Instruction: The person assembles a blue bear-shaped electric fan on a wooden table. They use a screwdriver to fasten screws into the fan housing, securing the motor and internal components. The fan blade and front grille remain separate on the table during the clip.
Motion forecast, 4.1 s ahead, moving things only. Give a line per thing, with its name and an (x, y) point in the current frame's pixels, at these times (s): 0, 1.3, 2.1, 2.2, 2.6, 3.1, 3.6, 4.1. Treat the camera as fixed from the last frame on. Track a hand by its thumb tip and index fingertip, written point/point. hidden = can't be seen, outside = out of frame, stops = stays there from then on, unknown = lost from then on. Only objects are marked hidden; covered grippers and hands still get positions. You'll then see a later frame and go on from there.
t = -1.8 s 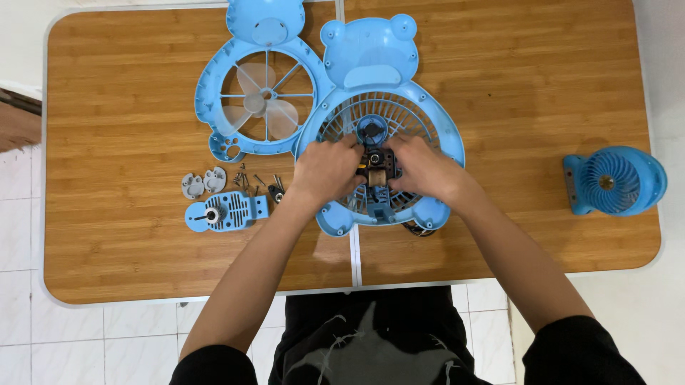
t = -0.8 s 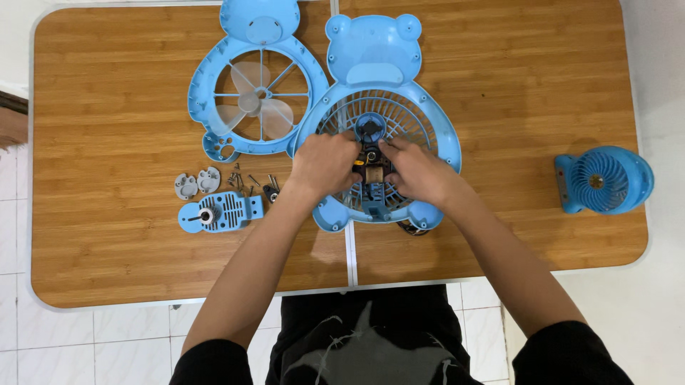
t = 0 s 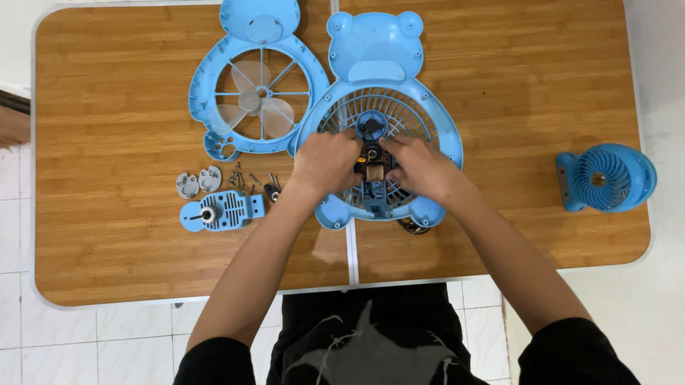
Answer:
black and orange screwdriver: (361, 160) (158, 191) (174, 218) (172, 221) (166, 195) (319, 136) (368, 114) (368, 119)
silver motor rotor with shaft: (208, 214) hidden (205, 210) (202, 210) (209, 173) (390, 125) (385, 143) (383, 150)
left hand: (355, 180)/(350, 156) (176, 183)/(170, 173) (182, 225)/(179, 203) (182, 227)/(177, 205) (188, 197)/(176, 176) (338, 146)/(331, 119) (379, 121)/(379, 113) (378, 123)/(381, 116)
right hand: (393, 180)/(382, 141) (221, 206)/(205, 187) (195, 228)/(184, 211) (191, 229)/(182, 210) (190, 201)/(179, 178) (377, 147)/(378, 123) (382, 158)/(385, 136) (381, 164)/(379, 143)

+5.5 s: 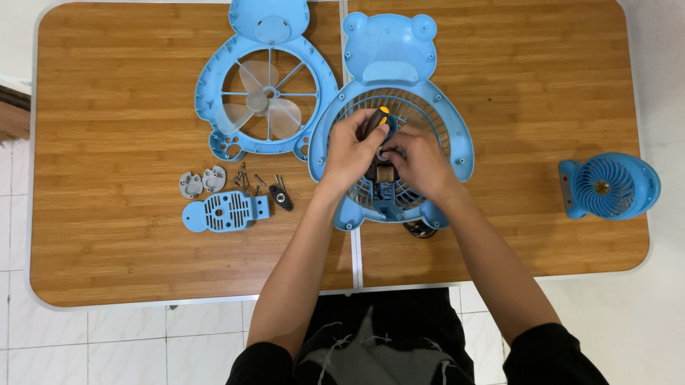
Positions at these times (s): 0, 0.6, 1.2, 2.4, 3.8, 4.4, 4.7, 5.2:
black and orange screwdriver: (376, 122) (373, 119) (330, 114) (220, 174) (366, 150) stops
black motor bearing bracket: (280, 197) (280, 197) (280, 197) (283, 193) (386, 143) (385, 148) stops
left hand: (386, 126)/(387, 121) (383, 125)/(384, 119) (342, 121)/(338, 106) (230, 175)/(226, 164) (367, 154)/(372, 142) (365, 156)/(370, 145) (366, 158)/(371, 147) (359, 156)/(363, 149)
right hand: (387, 156)/(386, 149) (384, 155)/(383, 148) (364, 151)/(365, 139) (260, 206)/(263, 200) (393, 153)/(394, 138) (397, 154)/(398, 143) stops

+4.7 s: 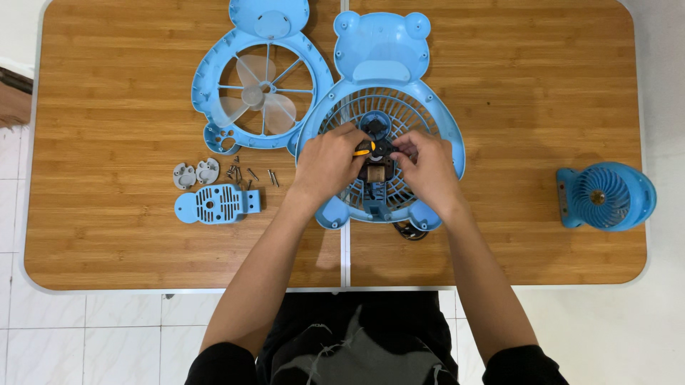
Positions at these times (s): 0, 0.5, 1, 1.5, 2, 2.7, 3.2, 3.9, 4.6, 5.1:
black and orange screwdriver: (364, 150) (366, 150) (366, 151) (367, 151) (367, 154) (361, 138) (358, 135) (354, 134) (279, 122) (233, 158)
black motor bearing bracket: (385, 149) (381, 147) (379, 152) (379, 152) (375, 156) (371, 154) (369, 152) (369, 156) (372, 153) (374, 151)
left hand: (362, 155)/(367, 144) (355, 153)/(360, 147) (352, 152)/(358, 147) (353, 149)/(359, 147) (352, 155)/(356, 149) (342, 148)/(350, 139) (347, 142)/(350, 134) (354, 135)/(355, 130) (277, 121)/(296, 103) (237, 153)/(237, 143)
right hand: (394, 153)/(395, 143) (395, 154)/(393, 144) (394, 153)/(391, 145) (397, 150)/(391, 145) (379, 152)/(377, 145) (383, 151)/(384, 149) (377, 157)/(382, 150) (373, 169)/(376, 150) (325, 141)/(331, 139) (257, 202)/(256, 195)

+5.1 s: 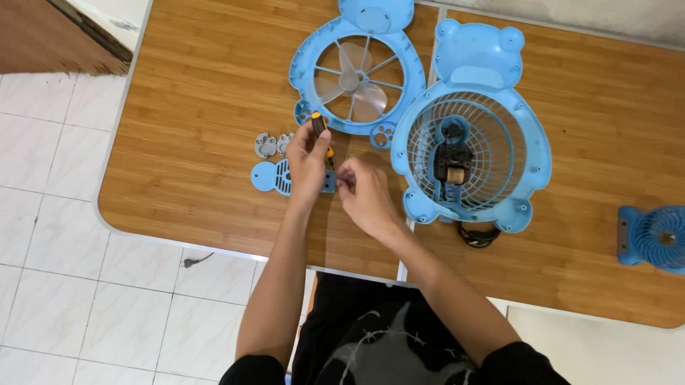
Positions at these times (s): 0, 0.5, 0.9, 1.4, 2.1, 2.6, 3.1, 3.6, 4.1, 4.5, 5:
black and orange screwdriver: (321, 136) (313, 143) (312, 141) (350, 115) (456, 108) (456, 112) (465, 115) (473, 125) (482, 138) stops
blue bear-shaped fan housing with grille and motor: (472, 137) (472, 137) (472, 137) (472, 137) (472, 137) (472, 137) (473, 138) (476, 139) (478, 141) (487, 136) (487, 138)
long metal screw: hidden (346, 165) (338, 159) (401, 128) (464, 136) hidden hidden hidden hidden hidden hidden
left hand: (327, 132)/(327, 123) (320, 142)/(316, 133) (318, 140)/(315, 131) (359, 118)/(355, 100) (466, 116)/(461, 94) (464, 118)/(458, 97) (471, 121)/(472, 90) (474, 134)/(483, 107) (477, 144)/(498, 122) (472, 143)/(498, 121) (464, 147)/(478, 126)
right hand: (339, 181)/(341, 173) (349, 167)/(357, 161) (341, 165)/(350, 156) (408, 129)/(397, 115) (466, 140)/(469, 136) (453, 155)/(457, 147) (453, 155)/(458, 149) (454, 158)/(458, 146) (456, 159)/(461, 144) (484, 142)/(490, 126) (488, 135)/(481, 125)

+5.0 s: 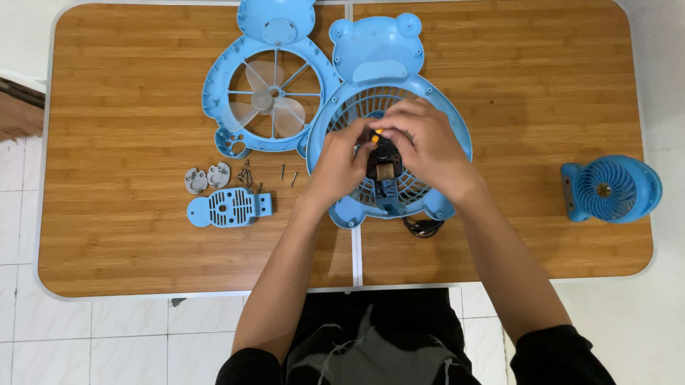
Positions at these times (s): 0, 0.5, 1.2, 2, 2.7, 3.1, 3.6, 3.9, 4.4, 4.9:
right hand: (383, 131)/(372, 124) (360, 132)/(388, 126) (370, 134)/(387, 127) (375, 136)/(368, 127) (374, 134)/(362, 128) (367, 137)/(377, 125) (373, 139)/(363, 127) (375, 139)/(382, 124) (375, 135)/(372, 123) (380, 138)/(374, 126)

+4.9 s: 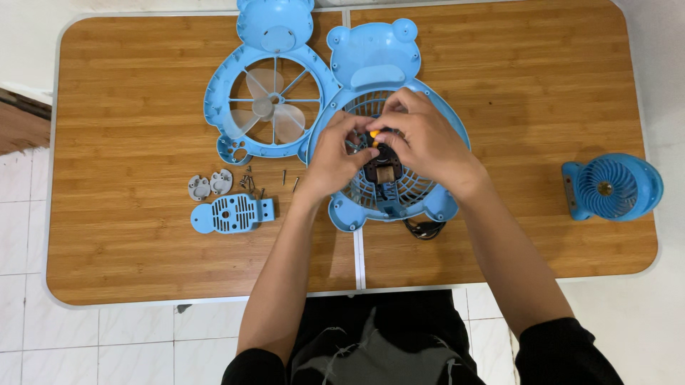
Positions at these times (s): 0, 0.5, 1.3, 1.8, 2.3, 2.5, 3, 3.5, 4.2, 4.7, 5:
black and orange screwdriver: (375, 136) (371, 135) (374, 133) (370, 134) (372, 137) (368, 138) (370, 137) (369, 139) (252, 148) (244, 169) (240, 171)
left hand: (376, 154)/(374, 126) (374, 138)/(364, 128) (377, 148)/(371, 115) (372, 141)/(363, 130) (377, 154)/(371, 131) (379, 149)/(367, 130) (373, 144)/(364, 133) (370, 145)/(363, 133) (252, 142)/(245, 128) (246, 163)/(237, 151) (242, 166)/(231, 153)
right hand: (377, 141)/(371, 129) (363, 139)/(378, 133) (370, 140)/(374, 130) (363, 142)/(377, 129) (373, 138)/(369, 134) (365, 143)/(372, 134) (363, 140)/(375, 137) (361, 140)/(371, 138) (286, 187)/(285, 179) (284, 185)/(296, 173) (284, 182)/(284, 172)

